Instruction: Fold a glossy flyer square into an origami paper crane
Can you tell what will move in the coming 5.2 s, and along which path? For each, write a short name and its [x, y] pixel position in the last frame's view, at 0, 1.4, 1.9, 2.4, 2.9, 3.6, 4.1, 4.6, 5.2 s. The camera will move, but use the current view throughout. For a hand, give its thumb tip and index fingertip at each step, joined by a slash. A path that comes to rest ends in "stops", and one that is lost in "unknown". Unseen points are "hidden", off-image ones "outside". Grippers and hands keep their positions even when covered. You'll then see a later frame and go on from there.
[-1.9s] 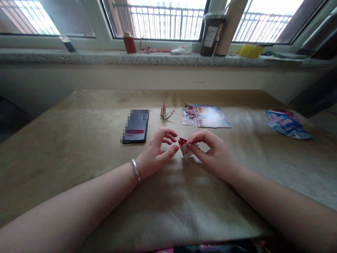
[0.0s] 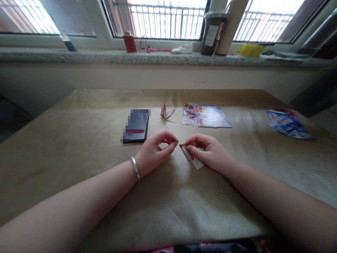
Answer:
red and white folded flyer paper: [192, 157] [190, 156] [188, 157] [186, 156] [181, 149] [182, 144] stops
left hand: [177, 144]/[177, 144] [177, 145]/[173, 152] [179, 146]/[178, 150] [181, 147]/[179, 150] [180, 146]/[181, 143] [176, 148]/[180, 143] [179, 157]/[186, 155] [177, 160]/[186, 159] [177, 161]/[184, 159]
right hand: [186, 149]/[185, 148] [183, 149]/[183, 150] [183, 149]/[183, 149] [183, 148]/[183, 145] [184, 149]/[185, 143] [187, 144]/[184, 142] [186, 148]/[186, 142] [188, 148]/[187, 142] [193, 151]/[187, 154]

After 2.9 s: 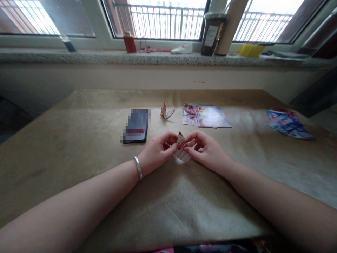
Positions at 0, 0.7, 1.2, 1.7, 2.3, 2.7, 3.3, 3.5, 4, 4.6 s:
red and white folded flyer paper: [182, 149] [183, 144] stops
left hand: [181, 145]/[181, 143] [177, 148]/[180, 143] [180, 157]/[187, 155] [178, 160]/[186, 159] [178, 161]/[184, 159] [174, 160]/[182, 159] [177, 149]/[180, 148] [178, 148]/[179, 149] [177, 148]/[178, 143] [176, 146]/[178, 134]
right hand: [184, 149]/[186, 143] [187, 144]/[185, 142] [187, 148]/[186, 142] [189, 148]/[188, 142] [193, 151]/[187, 154] [195, 151]/[189, 154] [189, 145]/[189, 144] [188, 145]/[190, 143] [186, 149]/[188, 143] [186, 149]/[188, 146]

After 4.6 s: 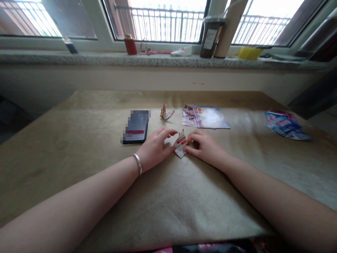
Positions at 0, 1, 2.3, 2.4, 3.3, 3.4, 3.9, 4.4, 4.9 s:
red and white folded flyer paper: [181, 145] [181, 148] [181, 149] [180, 149] [183, 158] [182, 158] [184, 158] [186, 146] [182, 149]
left hand: [174, 147]/[177, 135] [176, 150]/[182, 151] [170, 151]/[172, 155] [171, 151]/[172, 154] [177, 152]/[179, 149] [175, 151]/[177, 146] [176, 154]/[177, 150] [178, 156]/[182, 148] [172, 150]/[178, 152]
right hand: [185, 149]/[187, 146] [188, 151]/[182, 151] [192, 150]/[188, 153] [191, 151]/[189, 153] [185, 158]/[181, 149] [185, 159]/[181, 150] [185, 156]/[184, 153] [192, 145]/[192, 146] [186, 158]/[185, 156]

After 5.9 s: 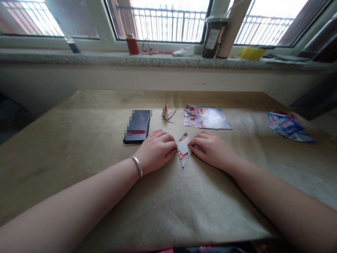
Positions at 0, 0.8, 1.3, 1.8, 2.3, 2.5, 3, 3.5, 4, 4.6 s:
left hand: [176, 149]/[177, 150] [175, 152]/[179, 144] [177, 154]/[182, 140] [178, 152]/[178, 142] [175, 152]/[179, 140] [176, 152]/[176, 151] [176, 151]/[182, 152] [178, 153]/[183, 154] [176, 154]/[181, 154] [172, 155]/[175, 157]
right hand: [192, 148]/[190, 147] [186, 152]/[185, 140] [186, 152]/[184, 139] [186, 152]/[185, 141] [187, 152]/[187, 150] [186, 153]/[187, 152] [189, 151]/[184, 152] [190, 151]/[183, 153] [191, 152]/[186, 154] [193, 153]/[189, 155]

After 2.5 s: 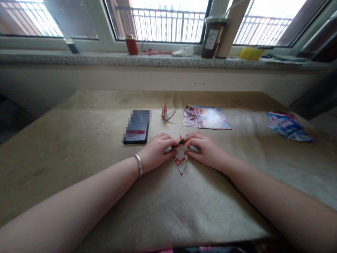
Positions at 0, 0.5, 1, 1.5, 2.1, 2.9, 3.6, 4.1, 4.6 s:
left hand: [176, 152]/[176, 151] [176, 151]/[181, 152] [177, 153]/[183, 154] [176, 154]/[181, 154] [172, 155]/[174, 157] [178, 158]/[184, 153] [175, 154]/[178, 153] [177, 154]/[172, 154] [177, 155]/[171, 156]
right hand: [186, 153]/[187, 152] [188, 151]/[183, 152] [190, 151]/[183, 153] [191, 152]/[185, 154] [193, 152]/[189, 154] [189, 153]/[182, 141] [187, 156]/[184, 155] [182, 156]/[186, 156] [182, 157]/[185, 154]

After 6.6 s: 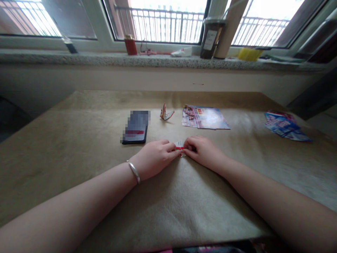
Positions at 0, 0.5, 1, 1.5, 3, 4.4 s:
left hand: [175, 157]/[182, 153] [176, 157]/[182, 153] [175, 158]/[177, 155] [176, 156]/[174, 158] [176, 156]/[182, 153] [179, 166]/[182, 152]
right hand: [184, 151]/[186, 151] [187, 153]/[186, 155] [188, 154]/[189, 156] [189, 155]/[186, 157] [190, 150]/[186, 148] [187, 156]/[183, 156]

